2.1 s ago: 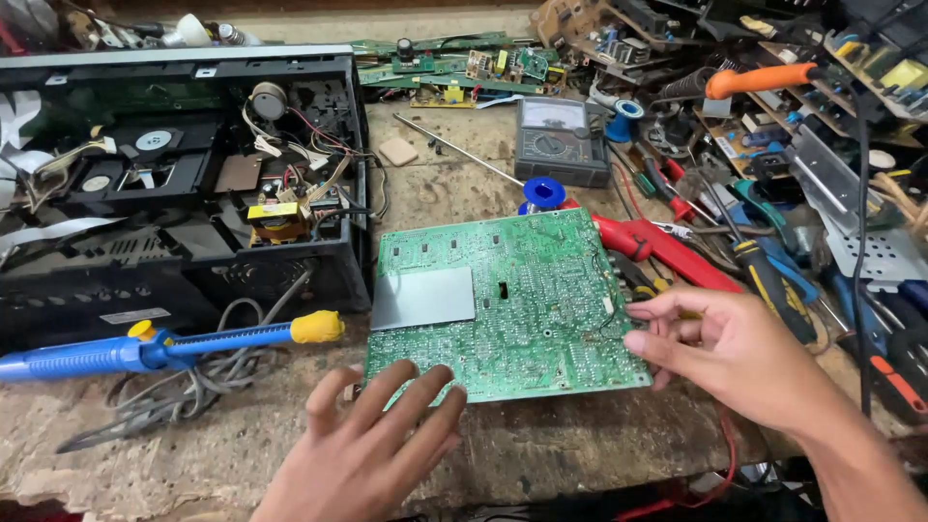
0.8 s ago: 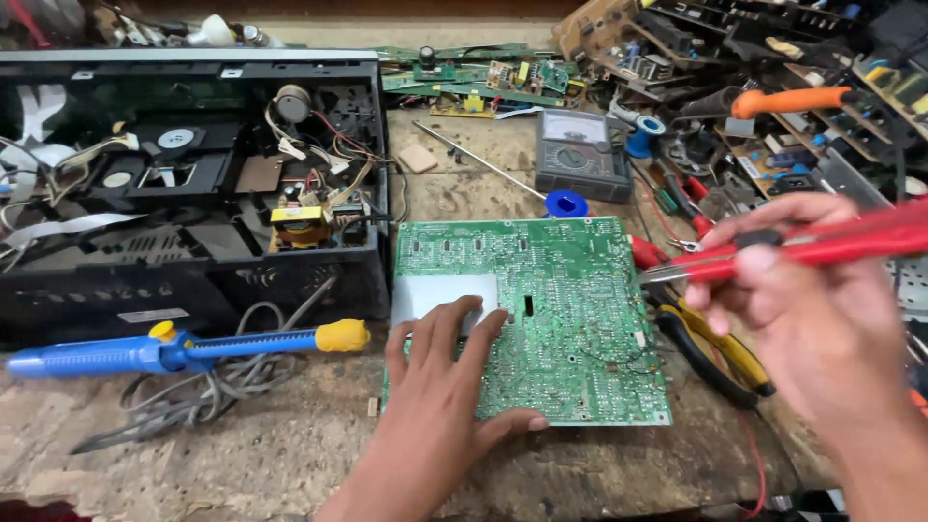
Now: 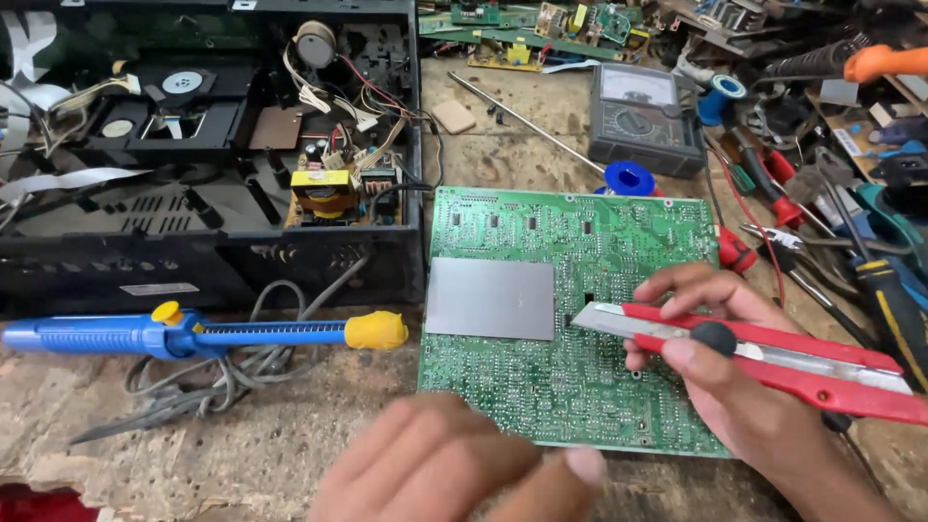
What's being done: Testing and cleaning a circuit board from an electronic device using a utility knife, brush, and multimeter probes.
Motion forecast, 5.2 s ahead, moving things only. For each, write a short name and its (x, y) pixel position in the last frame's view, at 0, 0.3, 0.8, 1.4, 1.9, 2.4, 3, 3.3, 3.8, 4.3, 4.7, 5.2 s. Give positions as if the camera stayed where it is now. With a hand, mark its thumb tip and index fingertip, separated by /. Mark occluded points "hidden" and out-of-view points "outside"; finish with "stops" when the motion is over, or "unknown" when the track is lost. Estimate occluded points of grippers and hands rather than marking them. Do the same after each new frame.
red utility knife: (754, 357) (756, 385) (732, 387) (711, 403) (714, 410) (712, 401) (710, 404) (714, 409) (712, 403) (717, 404) stops
blue and yellow desoldering pump: (191, 335) (191, 335) (173, 391) stops
left hand: (598, 430)/(581, 460) (466, 438)/(489, 429) (444, 448)/(464, 406) (444, 440)/(442, 398) (450, 444)/(442, 393) (449, 439)/(450, 392) (449, 440)/(454, 392) stops
right hand: (676, 349)/(666, 321) (643, 376)/(660, 355) (633, 378)/(647, 364) (614, 386)/(633, 378) (615, 390)/(635, 388) (620, 388)/(644, 384) (616, 391)/(641, 387) (620, 390)/(641, 387) (623, 381)/(646, 379) (623, 384)/(650, 379) (618, 395)/(647, 390) (621, 385)/(646, 381)

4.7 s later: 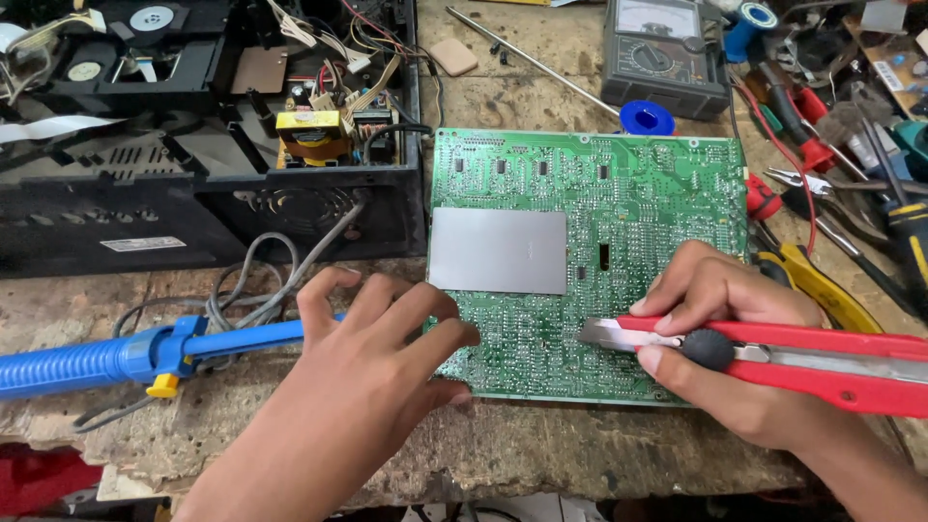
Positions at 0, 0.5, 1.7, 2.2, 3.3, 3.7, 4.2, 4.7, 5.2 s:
red utility knife: (768, 358) (771, 354) (777, 356) (782, 360) (743, 392) (737, 389) (745, 394) (743, 392) (750, 398)
right hand: (642, 348)/(674, 342) (646, 337)/(673, 332) (649, 333)/(679, 332) (650, 340)/(676, 336) (614, 365)/(636, 363) (610, 364)/(636, 366) (617, 373)/(642, 369) (614, 371)/(643, 372) (616, 378)/(644, 380)

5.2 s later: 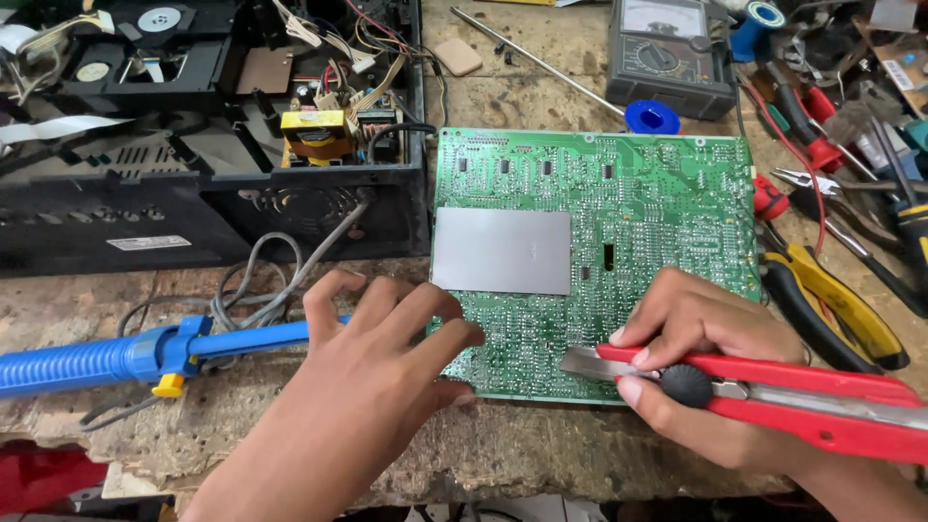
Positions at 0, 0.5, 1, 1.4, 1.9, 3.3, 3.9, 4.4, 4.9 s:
right hand: (619, 377)/(648, 379) (630, 363)/(663, 368) (625, 373)/(653, 374) (628, 374)/(661, 374) (631, 368)/(657, 370) (630, 376)/(663, 376) (631, 368)/(662, 374) (627, 394)/(656, 396) (628, 388)/(663, 388)

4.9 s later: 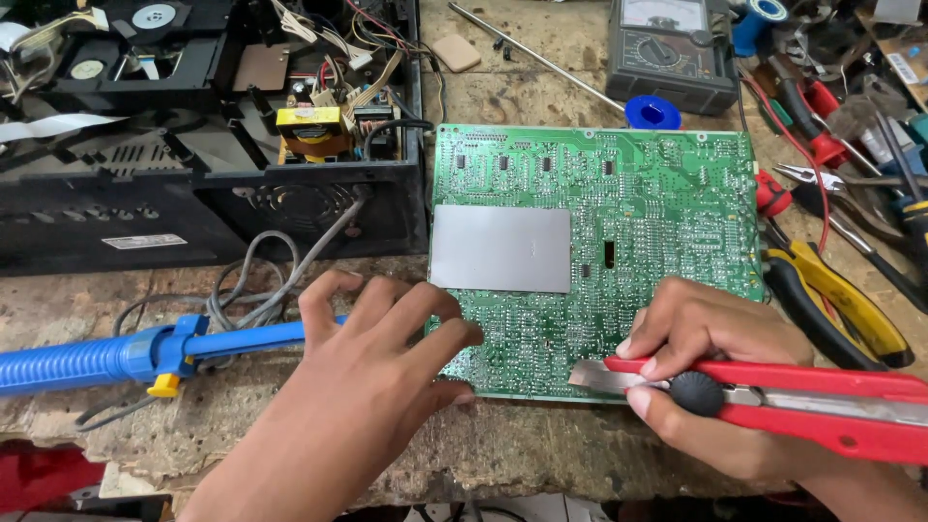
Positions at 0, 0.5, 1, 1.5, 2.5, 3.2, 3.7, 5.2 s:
red utility knife: (766, 402) (763, 409) (768, 407) (763, 412) (752, 419) (750, 412) (748, 423) (716, 437)
right hand: (627, 387)/(663, 387) (625, 396)/(659, 397) (637, 393)/(664, 389) (626, 396)/(653, 393) (616, 400)/(643, 402) (617, 394)/(649, 394) (613, 398)/(640, 400) (606, 416)/(648, 383)

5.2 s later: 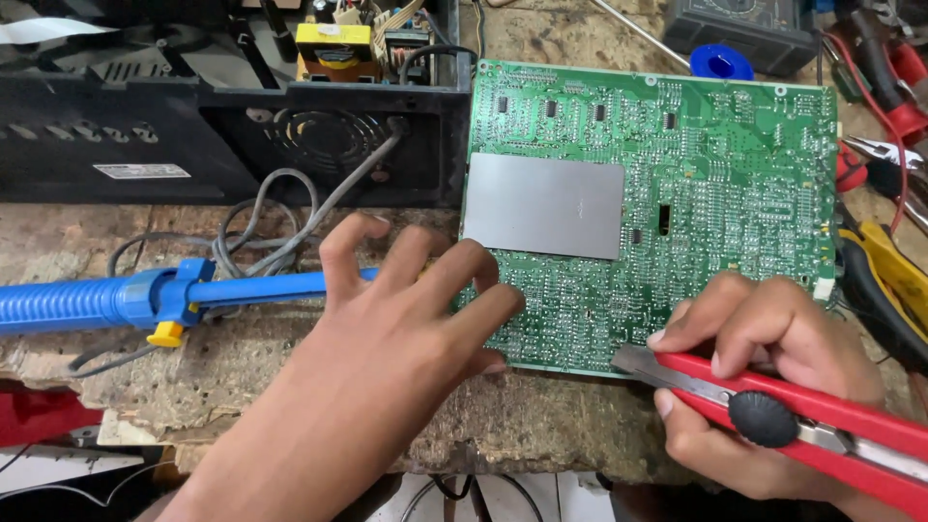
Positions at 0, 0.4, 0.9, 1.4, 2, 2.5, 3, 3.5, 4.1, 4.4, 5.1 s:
red utility knife: (808, 435) (808, 439) (804, 435) (806, 446) (803, 444) (808, 442) (802, 437) (803, 442) (837, 428) (843, 409) (842, 408)
right hand: (665, 400)/(724, 367) (661, 400)/(720, 368) (660, 400)/(711, 364) (656, 409)/(707, 378) (653, 405)/(708, 368) (660, 404)/(713, 368) (647, 399)/(707, 366) (646, 401)/(711, 362) (678, 390)/(747, 348) (689, 394)/(755, 346) (691, 389)/(753, 361)

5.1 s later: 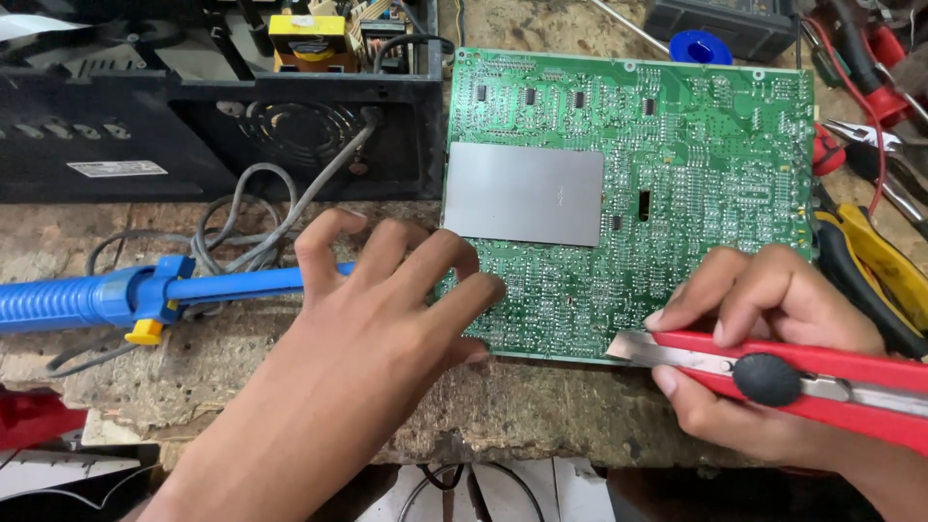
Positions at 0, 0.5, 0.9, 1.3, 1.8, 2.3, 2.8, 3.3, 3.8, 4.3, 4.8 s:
red utility knife: (811, 386) (812, 393) (813, 396) (855, 374) (905, 322) (895, 298) (893, 330) (880, 327) (875, 342) (883, 343) (872, 347)
left hand: (472, 346)/(474, 307) (472, 346)/(474, 306) (473, 351)/(479, 305) (475, 351)/(476, 307) (471, 351)/(511, 301) (471, 349)/(506, 304) (470, 347)/(504, 298) stops
right hand: (667, 372)/(725, 342) (666, 364)/(725, 339) (663, 367)/(731, 341) (699, 357)/(770, 321) (736, 272)/(763, 263) (736, 301)/(725, 289) (735, 313)/(755, 313) (725, 305)/(743, 305) (716, 310)/(735, 304) (720, 314)/(742, 302) (707, 315)/(726, 310)

